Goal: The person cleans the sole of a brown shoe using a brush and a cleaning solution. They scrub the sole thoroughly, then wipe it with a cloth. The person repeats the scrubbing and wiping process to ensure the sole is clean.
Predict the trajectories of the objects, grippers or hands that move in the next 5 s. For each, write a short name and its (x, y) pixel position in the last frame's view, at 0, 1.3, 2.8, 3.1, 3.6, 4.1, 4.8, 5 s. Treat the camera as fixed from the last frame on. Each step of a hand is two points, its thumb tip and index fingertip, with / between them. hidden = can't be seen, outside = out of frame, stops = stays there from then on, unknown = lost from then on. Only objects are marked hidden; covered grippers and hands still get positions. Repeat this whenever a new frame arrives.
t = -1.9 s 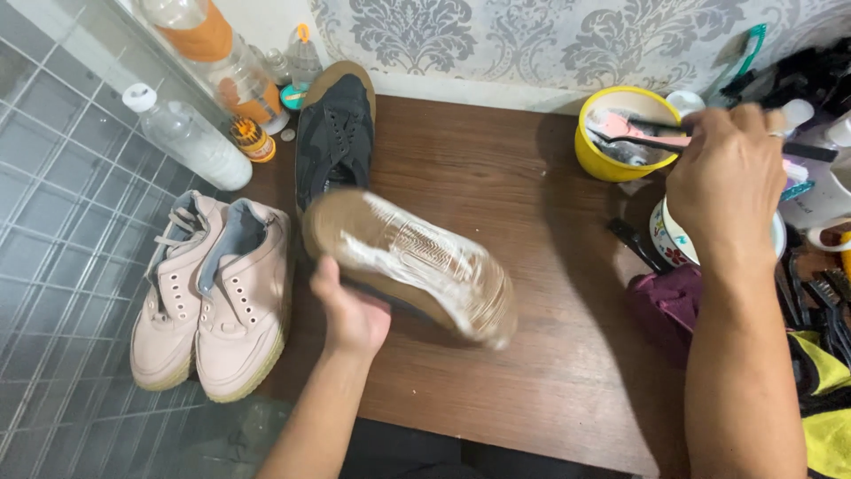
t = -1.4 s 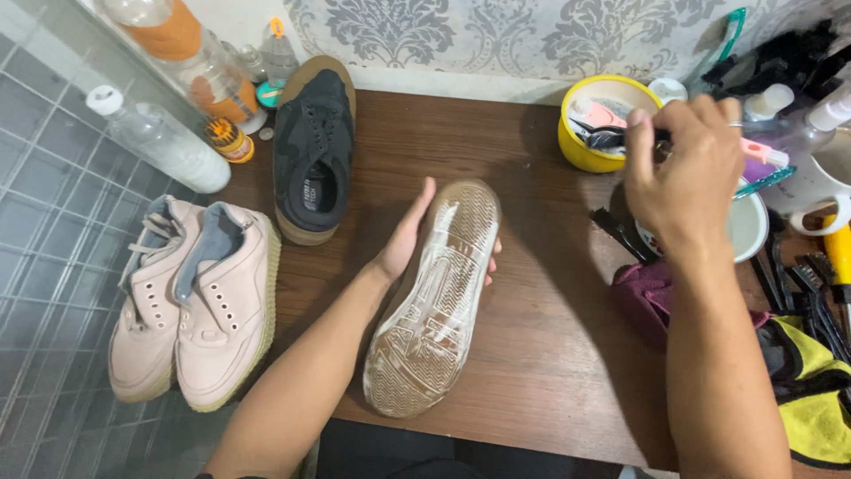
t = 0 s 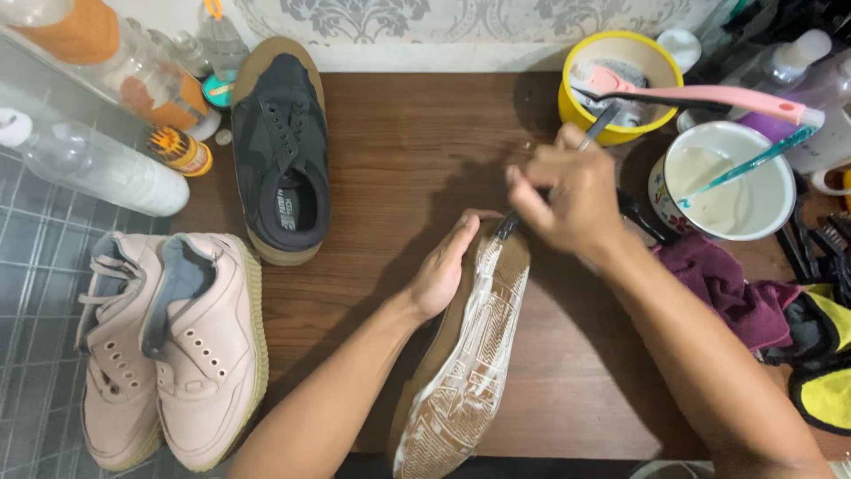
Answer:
dark sneaker with brown sole: (463, 357) (497, 340) (508, 337) (491, 333) (443, 333) (488, 334) (475, 335) (477, 332)
black scrubbing toothbrush: (558, 166) (550, 191) (534, 196) (544, 210) (572, 227) (565, 217) (571, 215) (557, 230)
left hand: (472, 224)/(506, 218) (452, 220)/(485, 210) (436, 221)/(468, 203) (434, 210)/(471, 197) (456, 201)/(498, 200) (450, 220)/(487, 209) stops
right hand: (507, 178)/(538, 202) (517, 179)/(524, 204) (505, 177)/(509, 209) (511, 193)/(522, 228) (526, 229)/(553, 265) (529, 206)/(548, 247) (534, 209)/(557, 247) (519, 228)/(544, 265)

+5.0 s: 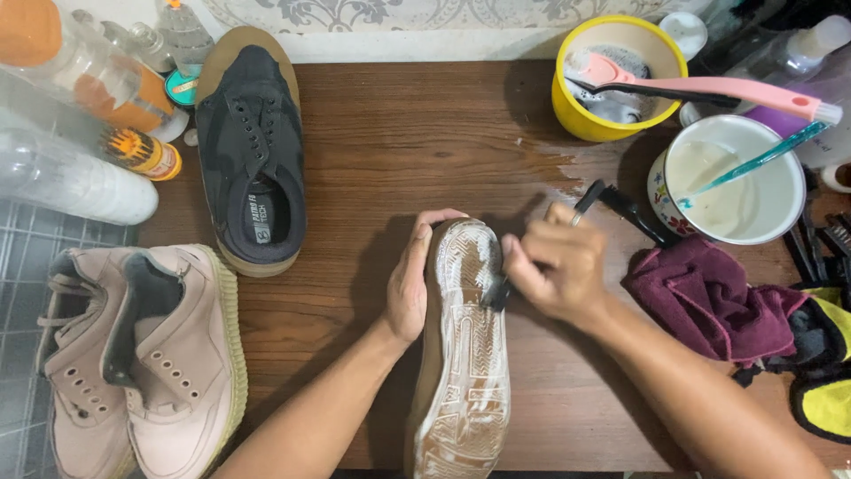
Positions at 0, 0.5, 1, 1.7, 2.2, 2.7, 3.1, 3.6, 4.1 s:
dark sneaker with brown sole: (461, 353) (479, 346) (474, 365) (482, 325) (519, 278) (518, 277) (527, 284) stops
black scrubbing toothbrush: (547, 242) (527, 257) (547, 235) (575, 217) (528, 167) (529, 162) (494, 213) (494, 200) (493, 196)
left hand: (431, 228)/(474, 216) (405, 230)/(445, 209) (443, 310)/(453, 221) (428, 301)/(438, 203) (459, 315)/(455, 213) (455, 313)/(453, 216) (457, 315)/(454, 223) stops
right hand: (506, 241)/(533, 279) (485, 245)/(517, 288) (515, 212)/(542, 256) (539, 191)/(554, 233) (471, 174)/(513, 199) (473, 180)/(517, 200) (438, 238)/(488, 251) (442, 229)/(480, 239) (444, 216)/(488, 225)

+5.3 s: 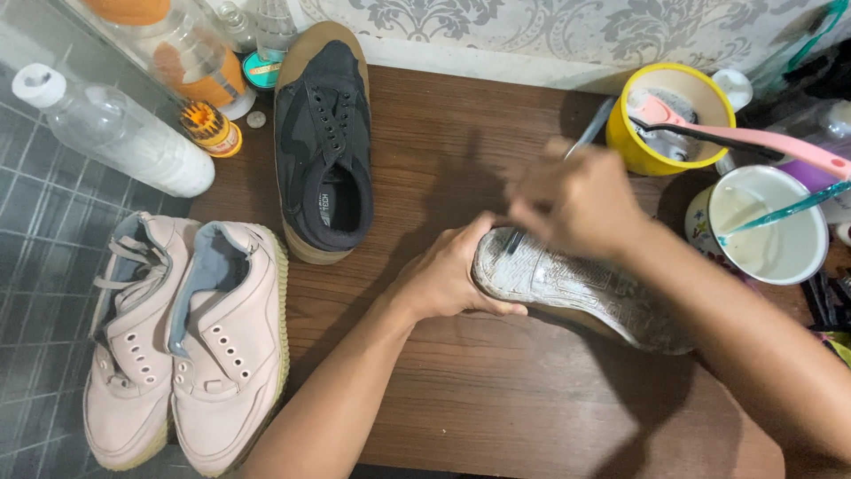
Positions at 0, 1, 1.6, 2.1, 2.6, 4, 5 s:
dark sneaker with brown sole: (582, 290) (582, 290) (579, 282) (576, 283) (572, 281) (583, 261) (577, 267)
black scrubbing toothbrush: (561, 176) (533, 180) (527, 169) (522, 170) (514, 170) (523, 280) (629, 138)
left hand: (516, 319)/(512, 232) (521, 317)/(517, 228) (514, 318)/(511, 228) (515, 316)/(508, 225) (518, 313)/(506, 232) (503, 288)/(508, 211) (520, 296)/(511, 214)
right hand: (501, 206)/(541, 219) (481, 209)/(519, 220) (469, 203)/(508, 207) (463, 194)/(510, 206) (450, 202)/(495, 211) (488, 307)/(481, 285) (609, 162)/(585, 87)

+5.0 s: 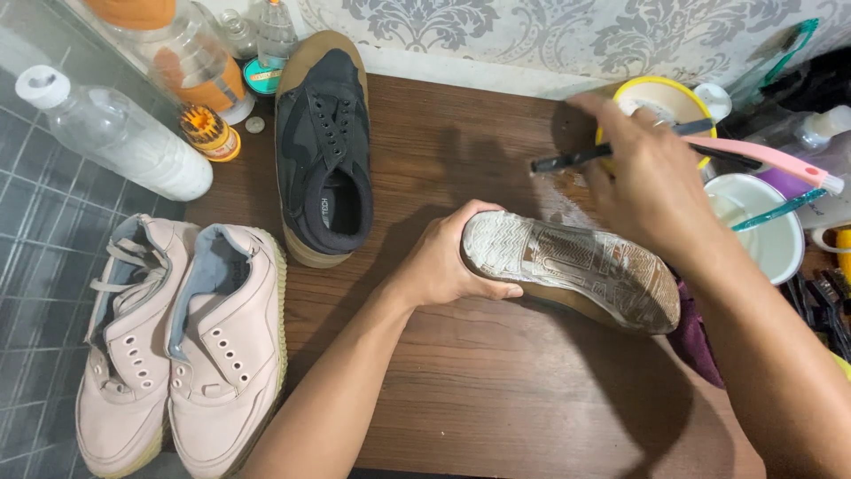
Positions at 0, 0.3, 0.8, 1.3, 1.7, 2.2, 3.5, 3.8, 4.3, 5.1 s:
dark sneaker with brown sole: (572, 269) (571, 271) (569, 280) (573, 278) (571, 292) (574, 284) (569, 278) (567, 283) stops
black scrubbing toothbrush: (620, 146) (567, 172) (560, 197) (588, 175) (549, 220) (569, 184) (533, 157) (488, 203) (512, 183) (534, 218)
left hand: (517, 298)/(507, 218) (510, 303)/(503, 216) (511, 305)/(506, 217) (512, 310)/(507, 222) (511, 315)/(508, 228) (513, 315)/(508, 228) (515, 314)/(501, 229) (515, 308)/(506, 240) (518, 310)/(508, 241) (514, 313)/(503, 224)
right hand: (600, 168)/(578, 97) (546, 215)/(530, 188) (516, 219)/(550, 233) (536, 188)/(574, 211) (495, 240)/(538, 257) (514, 196)/(553, 220) (479, 182)/(513, 192) (452, 215)/(491, 221) (459, 219)/(508, 229) (483, 242)/(523, 256)

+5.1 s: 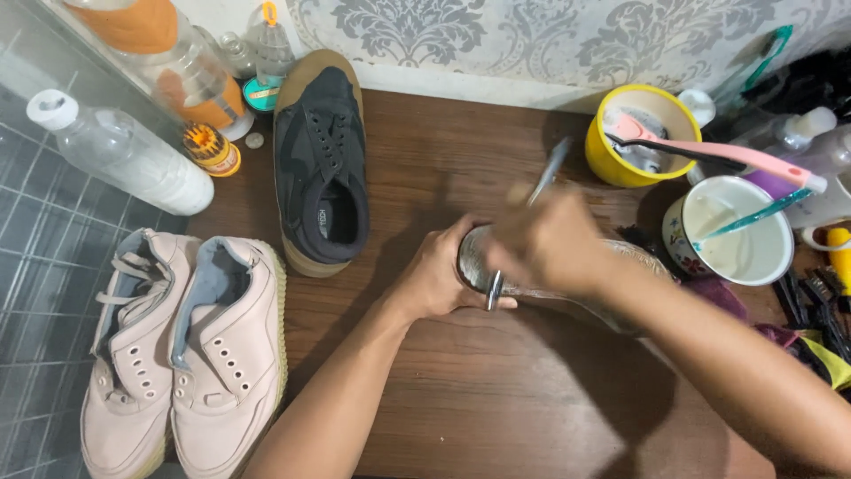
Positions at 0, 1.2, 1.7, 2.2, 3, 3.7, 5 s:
black scrubbing toothbrush: (527, 224) (590, 201) (573, 224) (545, 244) (553, 222) (598, 178) (613, 185)
right hand: (478, 248)/(518, 261) (540, 219)/(581, 238) (524, 245)/(566, 260) (504, 268)/(542, 282) (508, 239)/(547, 260) (548, 190)/(586, 214) (560, 194)/(598, 217)

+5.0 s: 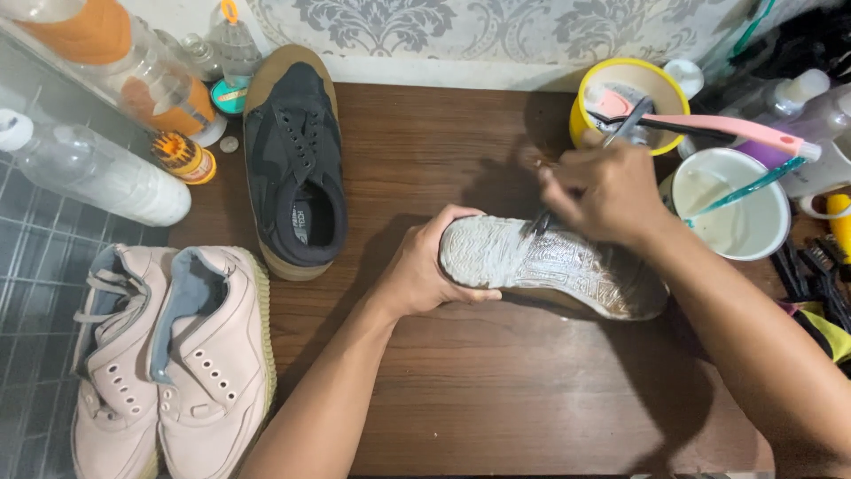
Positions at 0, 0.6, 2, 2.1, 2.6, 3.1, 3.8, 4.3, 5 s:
dark sneaker with brown sole: (553, 266) (547, 264) (450, 257) (451, 262) (446, 297) (469, 310) (471, 314) (464, 314) (473, 277)
black scrubbing toothbrush: (592, 168) (566, 227) (586, 241) stops
maroon cloth: (761, 313) (761, 313) (738, 327) (752, 352) (458, 340) (421, 242) (438, 203) (451, 273) (498, 282)
left hand: (491, 306)/(482, 219) (492, 307)/(485, 218) (330, 206)/(416, 167) (330, 202)/(402, 163) (361, 189)/(454, 192) (402, 187)/(432, 154) (409, 167)/(462, 173) (424, 164)/(482, 197) (481, 130)/(466, 151)
right hand: (538, 180)/(579, 201) (516, 231)/(552, 266) (714, 331)/(713, 327) (761, 328)/(751, 322) (464, 324)/(463, 248) (427, 186)/(415, 131) (437, 170)/(421, 133) (448, 292)/(408, 256) (471, 296)/(450, 265)

